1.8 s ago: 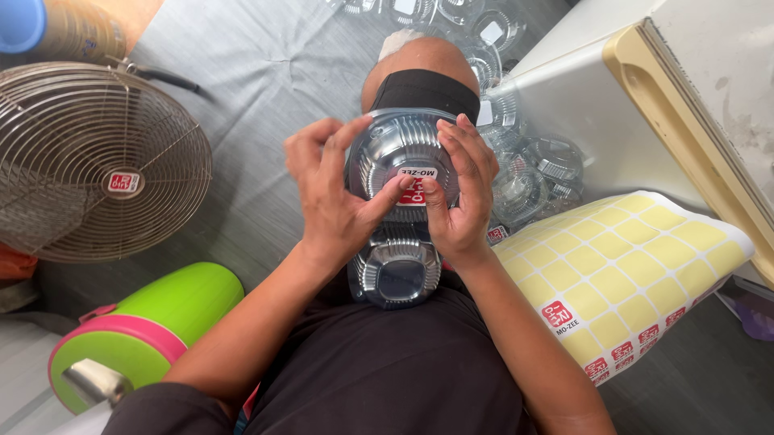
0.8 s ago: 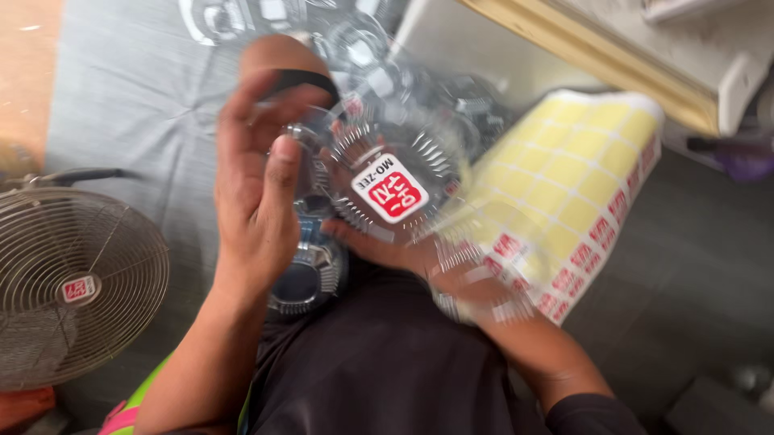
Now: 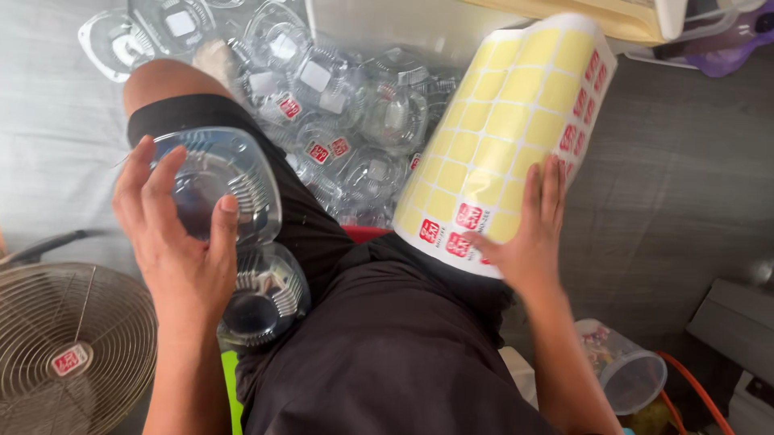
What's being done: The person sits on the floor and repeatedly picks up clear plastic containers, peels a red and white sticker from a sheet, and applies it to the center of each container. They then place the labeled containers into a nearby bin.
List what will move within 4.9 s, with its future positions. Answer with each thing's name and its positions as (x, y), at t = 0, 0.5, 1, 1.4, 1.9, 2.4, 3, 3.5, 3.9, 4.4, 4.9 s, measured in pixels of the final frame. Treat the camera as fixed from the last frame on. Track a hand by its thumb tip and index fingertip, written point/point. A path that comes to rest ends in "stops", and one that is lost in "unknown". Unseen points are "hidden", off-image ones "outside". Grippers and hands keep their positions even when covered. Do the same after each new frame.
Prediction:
sticker sheet with yellow backing: (505, 143) (508, 145) (505, 138) (487, 156) (509, 121) stops
clear clamshell container: (232, 227) (235, 227) (234, 225) (232, 220) (232, 220) (227, 208) (243, 205) (239, 206) (241, 211) stops
red and white sticker: (472, 217) (472, 217) (499, 219) (494, 270) (309, 299) (146, 189) (174, 174) (169, 182) (180, 191) (163, 203) (164, 202)
left hand: (234, 194)/(180, 159) (241, 195)/(188, 161) (238, 199)/(188, 165) (246, 200)/(206, 171) (333, 288)/(324, 272) (175, 186)/(178, 197) (200, 173)/(155, 187) (248, 190)/(150, 131) (226, 186)/(173, 150) (225, 193)/(170, 160) (228, 193)/(178, 162)
right hand: (463, 232)/(538, 159) (482, 222)/(523, 197) (501, 221)/(513, 214) (485, 272)/(489, 268) (351, 269)/(347, 258) (239, 206)/(191, 146) (259, 213)/(225, 183) (255, 208)/(230, 135) (228, 183)/(211, 123) (225, 189)/(207, 130) (228, 188)/(210, 132)

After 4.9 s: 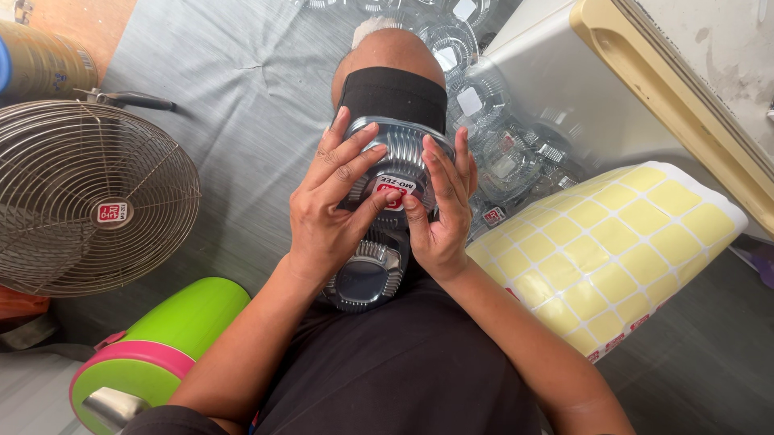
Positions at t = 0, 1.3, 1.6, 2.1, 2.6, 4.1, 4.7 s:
stack of clear clamshell containers: (375, 230) (375, 230) (375, 230) (375, 230) (375, 230) (365, 215) (390, 228)
clear clamshell container: (382, 208) (386, 202) (384, 204) (386, 205) (386, 197) (326, 391) (472, 118)
clear clamshell container: hidden hidden hidden hidden hidden (370, 211) (399, 225)
red and white sticker: (392, 192) (395, 191) (396, 184) (405, 197) (391, 198) (275, 373) (382, 229)
left hand: (398, 194)/(385, 150) (392, 188)/(342, 113) (386, 184)/(361, 131) (384, 191)/(365, 147) (376, 198)/(360, 169) (404, 402)/(417, 404) (453, 169)/(413, 120)
right hand: (403, 191)/(426, 143) (398, 176)/(393, 167) (396, 172)/(405, 152) (391, 179)/(406, 145) (387, 207)/(383, 202) (373, 230)/(364, 185) (489, 365)/(476, 344)

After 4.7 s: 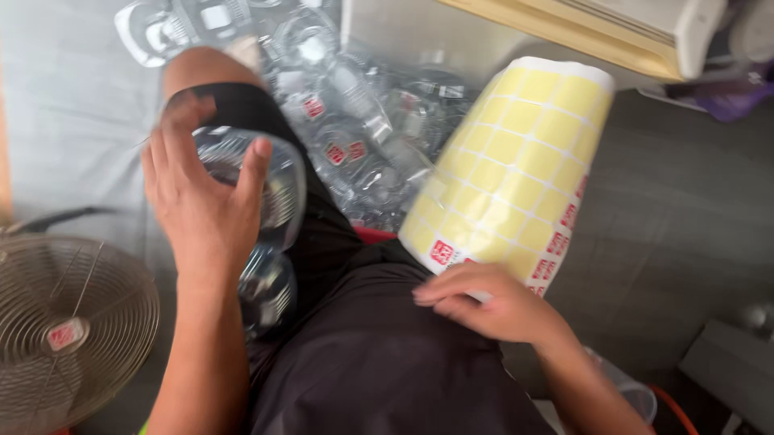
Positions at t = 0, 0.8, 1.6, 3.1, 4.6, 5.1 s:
sticker sheet with yellow backing: (514, 169) (525, 172) (516, 159) (485, 119) stops
stack of clear clamshell containers: (252, 224) (255, 210) (255, 210) (205, 197) stops
clear clamshell container: (252, 217) (253, 205) (253, 204) (229, 182) (226, 185) (217, 188)
red and white sticker: (300, 222) (348, 62) stops
red and white sticker: (445, 254) (445, 254) (468, 266) (268, 156) (287, 179) (294, 185)
left hand: (273, 140)/(209, 111) (214, 145)/(164, 131) (237, 172)/(185, 138) (199, 152)/(185, 171) (227, 159)/(216, 152) (223, 166)/(205, 164)
right hand: (438, 308)/(421, 294) (460, 275)/(500, 248) (473, 269)/(476, 272) (249, 186)/(221, 146) (226, 149)/(216, 110) (232, 159)/(222, 122)

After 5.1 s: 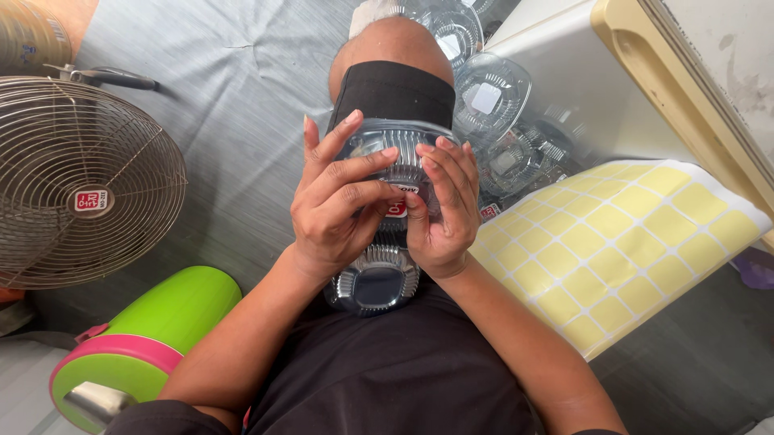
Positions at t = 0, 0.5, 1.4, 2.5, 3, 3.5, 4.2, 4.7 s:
stack of clear clamshell containers: (382, 232) (382, 232) (382, 232) (382, 232) (382, 232) (382, 232) (414, 214) (380, 236)
clear clamshell container: (387, 211) (392, 199) (419, 180) (416, 248) (416, 230) (408, 210) (464, 383) (705, 267)
clear clamshell container: hidden hidden hidden (395, 185) (395, 185) (395, 185) (411, 205) (378, 227)
red and white sticker: (399, 202) (411, 186) hidden hidden hidden hidden (483, 427) (756, 281)
left hand: (399, 192)/(395, 190) (396, 169)/(387, 120) (386, 200)/(375, 178) (368, 290)/(358, 274) (376, 252)/(370, 242) (381, 147)/(374, 197) (376, 122)/(356, 117) (364, 122)/(343, 115)
right hand: (410, 190)/(426, 157) (404, 158)/(395, 141) (391, 199)/(385, 205) (459, 297)/(455, 282) (445, 253)/(455, 249) (398, 273)/(402, 188) outside outside

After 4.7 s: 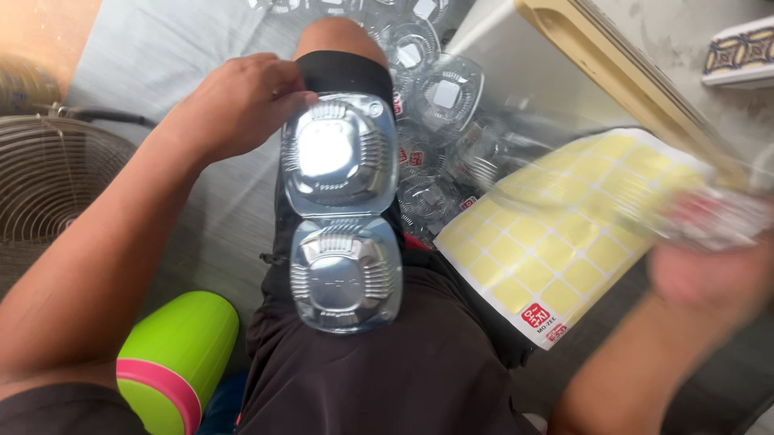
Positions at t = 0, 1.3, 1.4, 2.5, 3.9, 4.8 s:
sticker sheet with yellow backing: (568, 230) (579, 226) (579, 224) (582, 207) stops
stack of clear clamshell containers: (342, 208) (326, 167) (325, 165) (368, 173) (349, 171) (351, 175)
clear clamshell container: (653, 208) (441, 86) stops
clear clamshell container: (342, 203) (315, 161) (315, 159) (365, 171) stops
red and white sticker: (701, 215) (436, 85) stops
red and white sticker: (538, 318) (529, 317) (527, 318) (413, 205) (388, 132) (385, 130)
left hand: (310, 97)/(292, 95) (286, 75)/(280, 67) (285, 73)/(280, 66) (349, 194)/(367, 153) (339, 188)/(351, 154) (358, 155)/(364, 83)
right hand: (745, 206)/(721, 206) (540, 317)/(560, 313) (540, 317)/(556, 315) (431, 184)/(435, 172) (354, 118)/(360, 107) (360, 134)/(372, 48)

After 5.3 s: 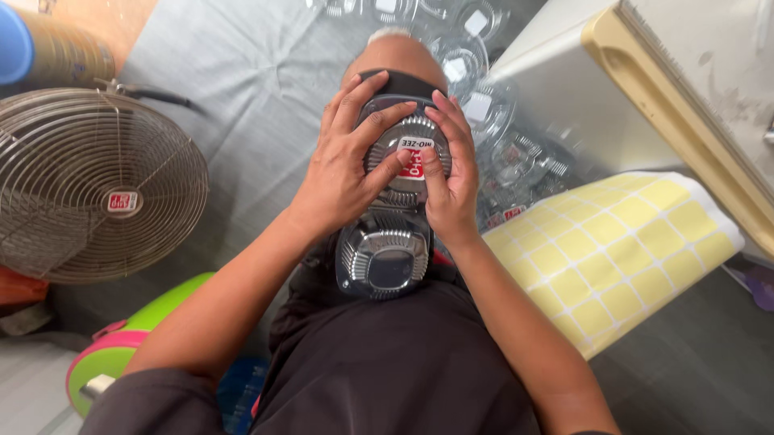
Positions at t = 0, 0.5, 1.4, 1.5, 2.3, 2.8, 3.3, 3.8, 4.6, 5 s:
sticker sheet with yellow backing: (614, 254) (614, 254) (614, 254) (614, 254) (610, 271) (615, 285) (616, 286) (637, 267) stops
stack of clear clamshell containers: (389, 215) (389, 215) (399, 213) (410, 214) (416, 221) (412, 222) (413, 222) (425, 220) (405, 194) (405, 194)
clear clamshell container: (397, 193) (406, 201) (490, 132) stops
red and white sticker: (414, 158) (411, 216) (474, 118) stops
red and white sticker: hidden hidden hidden hidden (570, 370) (564, 371) (563, 373) (567, 421) (437, 199) (425, 159)
left hand: (405, 158)/(410, 105) (382, 193)/(380, 149) (463, 130)/(448, 67) (437, 168)/(441, 116) (432, 172)/(433, 145) (433, 176)/(429, 152) (438, 186)/(437, 153) (483, 248)/(496, 215) (417, 195)/(404, 194) (411, 156)/(393, 164)
right hand: (421, 141)/(425, 102) (503, 173)/(435, 131) (397, 252)/(437, 180) (411, 303)/(433, 232) (639, 332)/(697, 332) (556, 367)/(586, 370) (552, 380)/(559, 383) (570, 427)/(585, 430) (464, 190)/(465, 147) (446, 176)/(452, 143)

